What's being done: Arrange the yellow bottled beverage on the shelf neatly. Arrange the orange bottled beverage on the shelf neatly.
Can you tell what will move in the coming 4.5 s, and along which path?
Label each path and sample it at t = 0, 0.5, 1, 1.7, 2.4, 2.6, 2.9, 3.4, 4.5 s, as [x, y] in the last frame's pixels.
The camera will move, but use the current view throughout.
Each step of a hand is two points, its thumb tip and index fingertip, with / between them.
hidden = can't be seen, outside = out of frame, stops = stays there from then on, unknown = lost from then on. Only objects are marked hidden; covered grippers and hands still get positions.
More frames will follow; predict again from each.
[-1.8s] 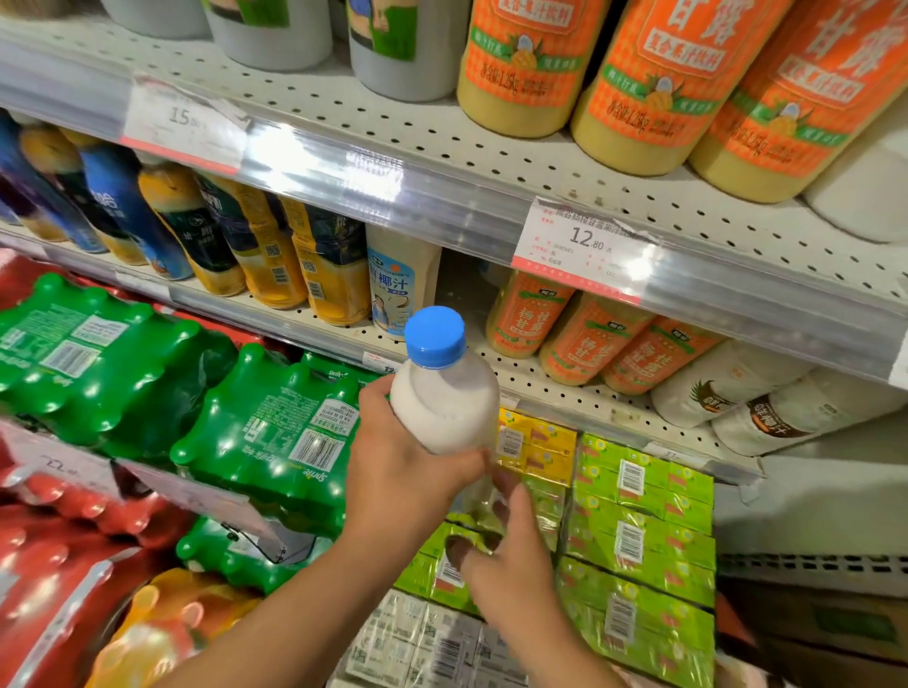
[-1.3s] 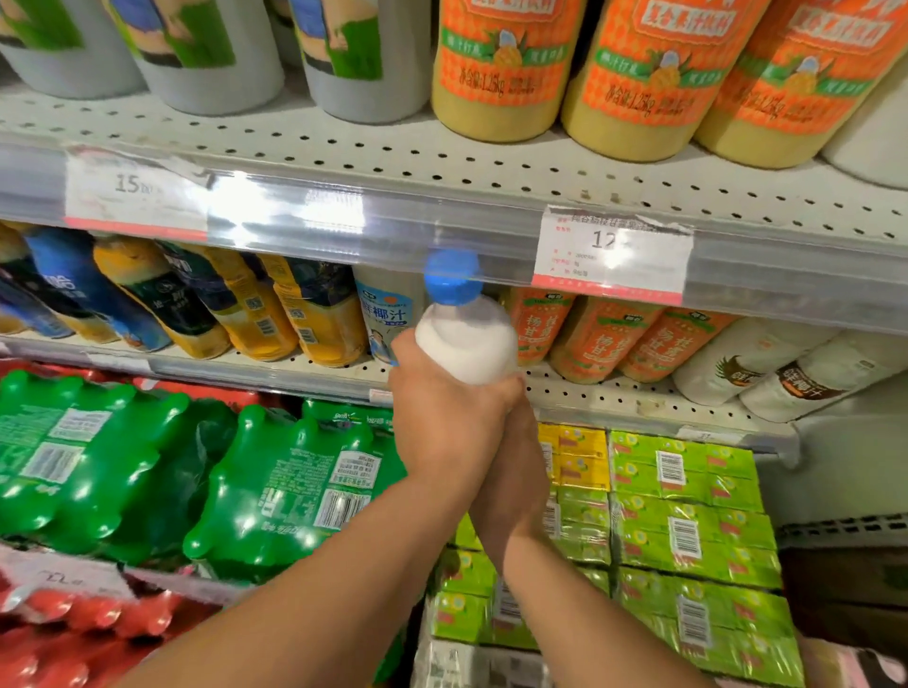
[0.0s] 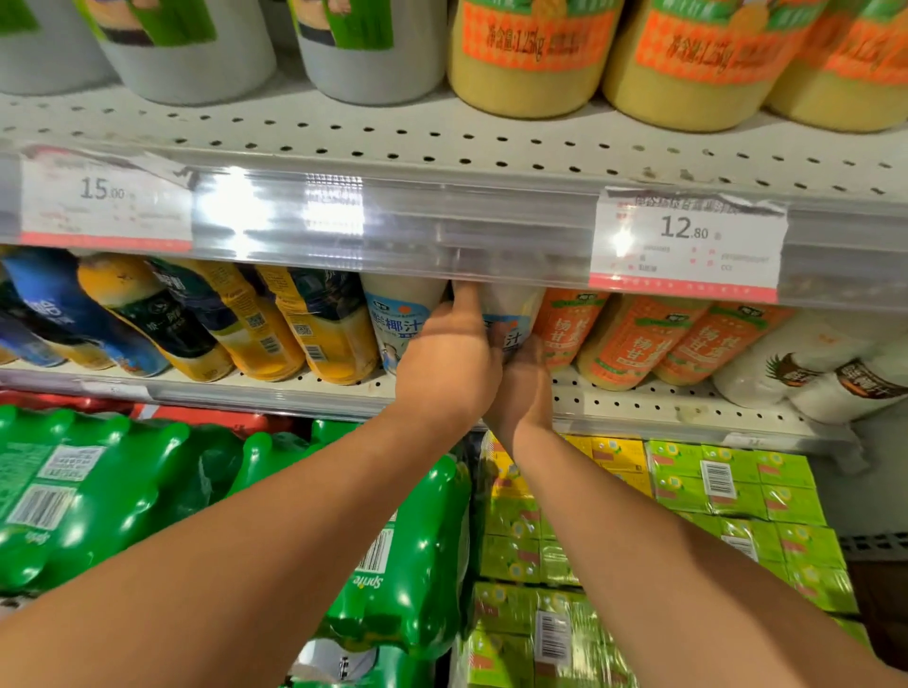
white coconut drink bottle with blue cap: [506, 319] [488, 348] stops
left hand: [493, 319]/[464, 278] [348, 422]/[333, 333] outside unknown

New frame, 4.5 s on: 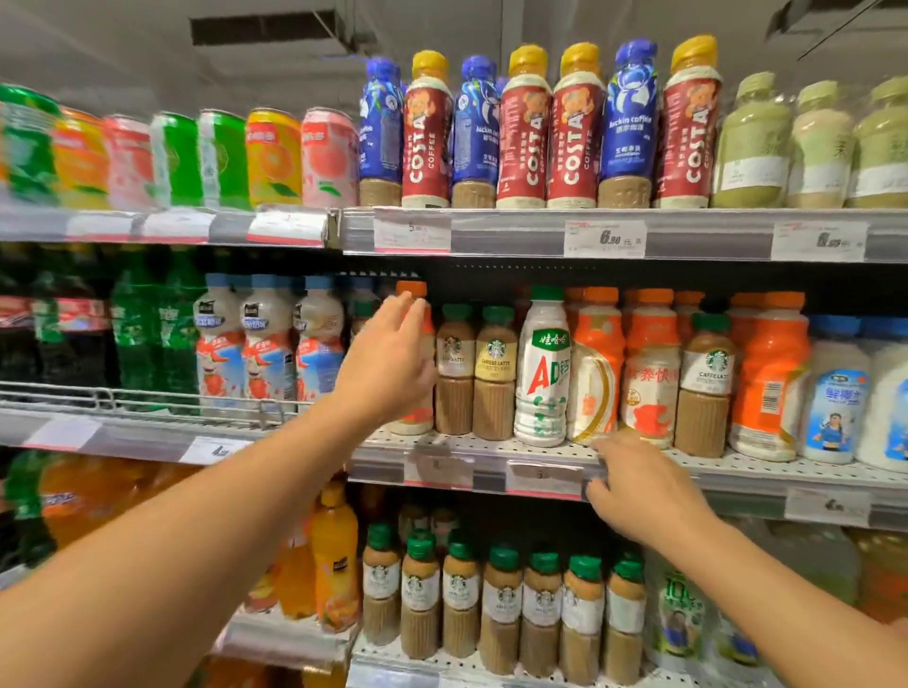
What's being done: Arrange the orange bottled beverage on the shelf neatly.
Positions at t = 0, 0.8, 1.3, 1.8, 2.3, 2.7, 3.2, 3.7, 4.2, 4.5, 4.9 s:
orange and white drink bottle: [414, 360] [407, 358] [584, 457] [814, 569] outside outside outside outside [774, 375] [723, 381] [718, 377]
brown Starbucks coffee bottle: [705, 386] [705, 386] [705, 386] [705, 386] [705, 386] [705, 386] [707, 386] [747, 388] [642, 485] [590, 496] [594, 492]
left hand: [430, 354]/[417, 293] [427, 327]/[407, 282] [641, 421]/[605, 351] outside/[822, 421] [743, 490]/[731, 463] [744, 390]/[725, 320] [748, 369]/[728, 307] [789, 370]/[777, 313] [699, 461]/[691, 386] [645, 470]/[639, 400] [645, 470]/[633, 402]
right hand: [595, 472]/[591, 459] [579, 484]/[583, 458] [573, 519]/[604, 409] [790, 585]/[823, 505] outside outside outside outside [758, 381]/[796, 341] [702, 376]/[751, 346] [702, 427]/[746, 413]

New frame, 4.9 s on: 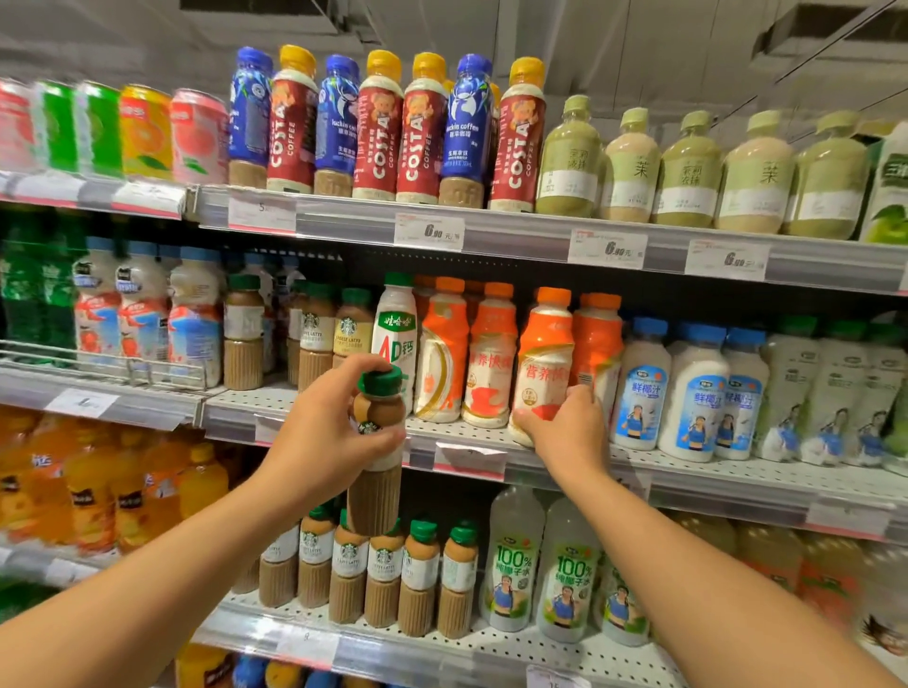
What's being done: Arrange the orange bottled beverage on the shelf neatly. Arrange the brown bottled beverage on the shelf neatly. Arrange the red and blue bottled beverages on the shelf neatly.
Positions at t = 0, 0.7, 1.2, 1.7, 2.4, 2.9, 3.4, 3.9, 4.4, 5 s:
brown Starbucks coffee bottle: [376, 451] [363, 476] [366, 516] [331, 414] [267, 349] [287, 345] [291, 341] [290, 339] [281, 348] [281, 348]
left hand: [405, 431]/[396, 372] [390, 452]/[383, 397] [408, 490]/[390, 416] [219, 440]/[219, 388] [212, 421]/[192, 358] [212, 424]/[191, 364] [210, 430]/[192, 370] [215, 421]/[197, 365] [300, 277]/[292, 207] [320, 227]/[315, 200]
right hand: [517, 408]/[560, 399] [519, 401]/[563, 398] [329, 551]/[385, 498] [284, 436]/[332, 400] [221, 355]/[259, 340] [240, 368]/[294, 345] [254, 363]/[291, 355] [249, 380]/[293, 355] [442, 247]/[448, 202] [436, 208]/[460, 205]

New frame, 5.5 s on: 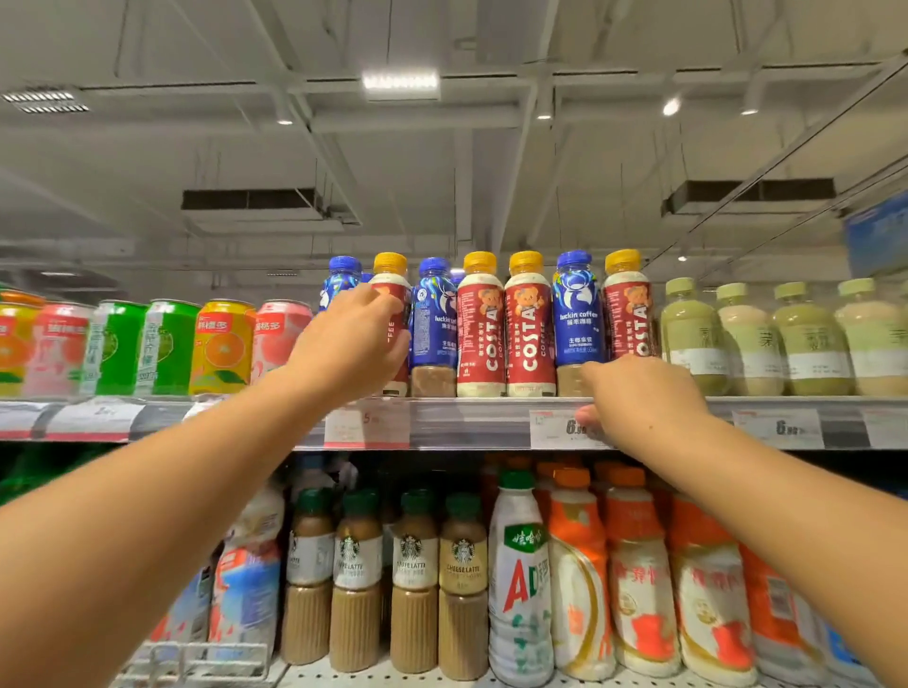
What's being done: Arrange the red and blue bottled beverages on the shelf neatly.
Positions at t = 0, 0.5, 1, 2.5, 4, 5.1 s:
red Costa coffee bottle: [393, 323] [385, 331] [392, 318] [798, 449] [583, 311] [576, 321]
blue Luckin coffee bottle: [577, 323] [577, 323] [577, 323] [577, 323] [368, 332] [378, 341]
left hand: [405, 328]/[396, 307] [408, 290]/[394, 244] [422, 292]/[412, 234] [618, 319]/[554, 282] [394, 315]/[355, 282] [410, 328]/[375, 296]
right hand: [570, 403]/[586, 372] [567, 398]/[588, 368] [569, 399]/[592, 373] [811, 476]/[819, 449] [562, 316]/[596, 311] [556, 362]/[593, 336]

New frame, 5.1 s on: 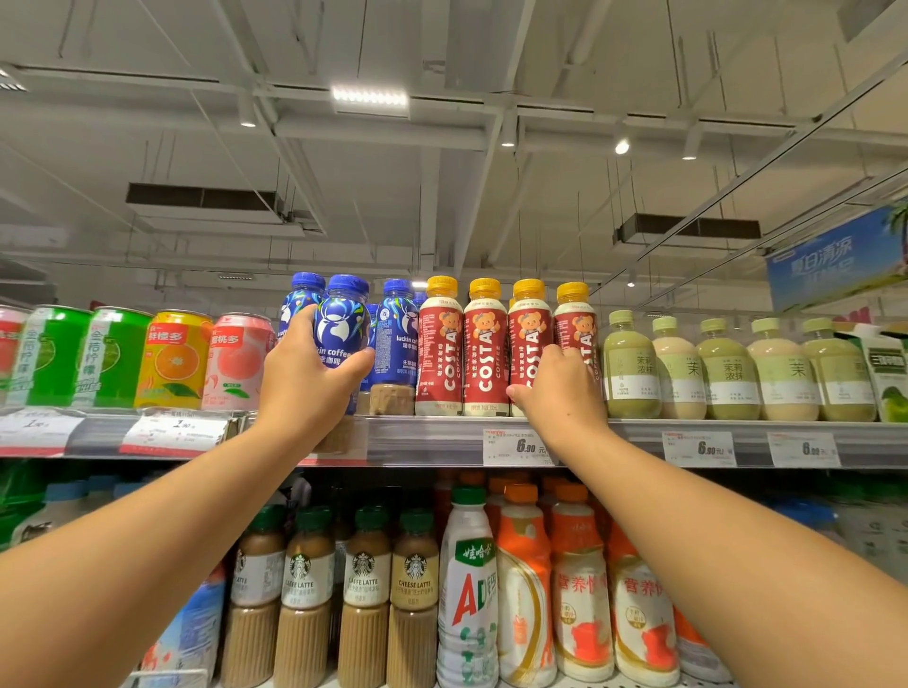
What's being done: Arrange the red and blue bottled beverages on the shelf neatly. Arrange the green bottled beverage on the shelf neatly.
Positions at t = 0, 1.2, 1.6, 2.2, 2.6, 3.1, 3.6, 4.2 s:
blue Luckin coffee bottle: [339, 359] [340, 320] [348, 336] stops
left hand: [372, 348]/[339, 315] [254, 407]/[250, 359] [195, 511]/[206, 439] [189, 522]/[208, 442] [204, 503]/[219, 421] [293, 536]/[320, 448] [535, 560]/[528, 466] [689, 486]/[704, 398]
right hand: [510, 383]/[543, 360] [301, 368]/[341, 343] [307, 369]/[355, 358] [310, 377]/[365, 348] [312, 377]/[362, 357] [498, 456]/[494, 425] [795, 486]/[784, 414] [815, 486]/[780, 412]

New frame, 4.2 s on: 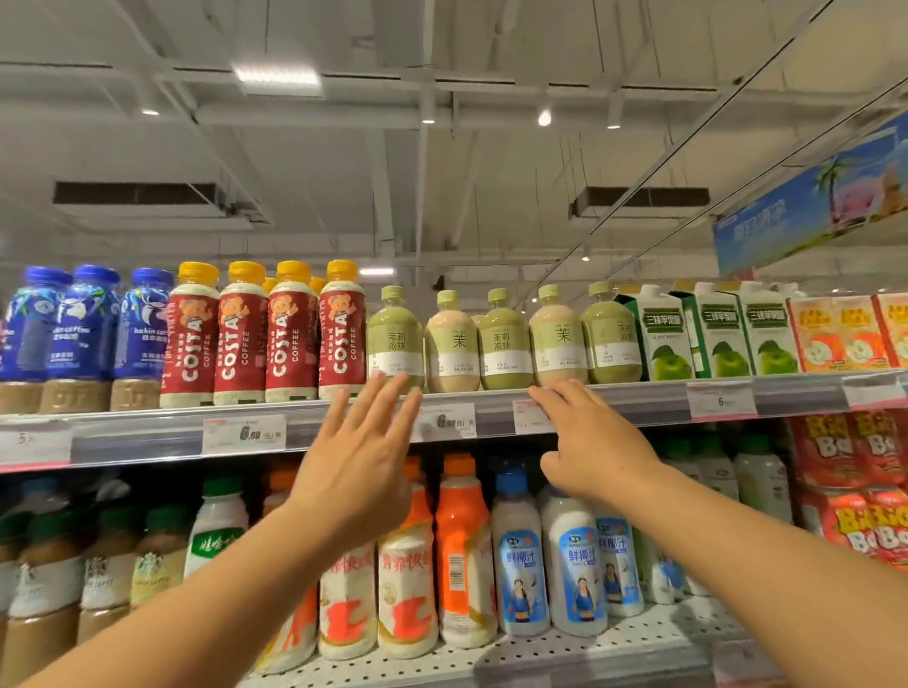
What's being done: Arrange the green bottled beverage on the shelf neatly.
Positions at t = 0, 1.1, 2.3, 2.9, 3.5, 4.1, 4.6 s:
green matcha tea bottle: [394, 340] [396, 347] [671, 423] [734, 416] [731, 421] [605, 301] [562, 335]
beige jasmine milk tea bottle: [558, 338] [558, 338] [558, 338] [558, 338] [560, 335] [508, 329] [452, 390]
left hand: [398, 461]/[418, 371] [429, 320]/[394, 282] [717, 426]/[672, 378] [569, 295]/[547, 268] [596, 340]/[555, 279] [553, 322]/[509, 249] [494, 384]/[451, 356]
right hand: [547, 450]/[531, 378] [544, 409]/[557, 391] [640, 359]/[646, 377] [721, 349]/[709, 369] [724, 355]/[705, 374] [586, 238]/[601, 264] [541, 286]/[559, 295]

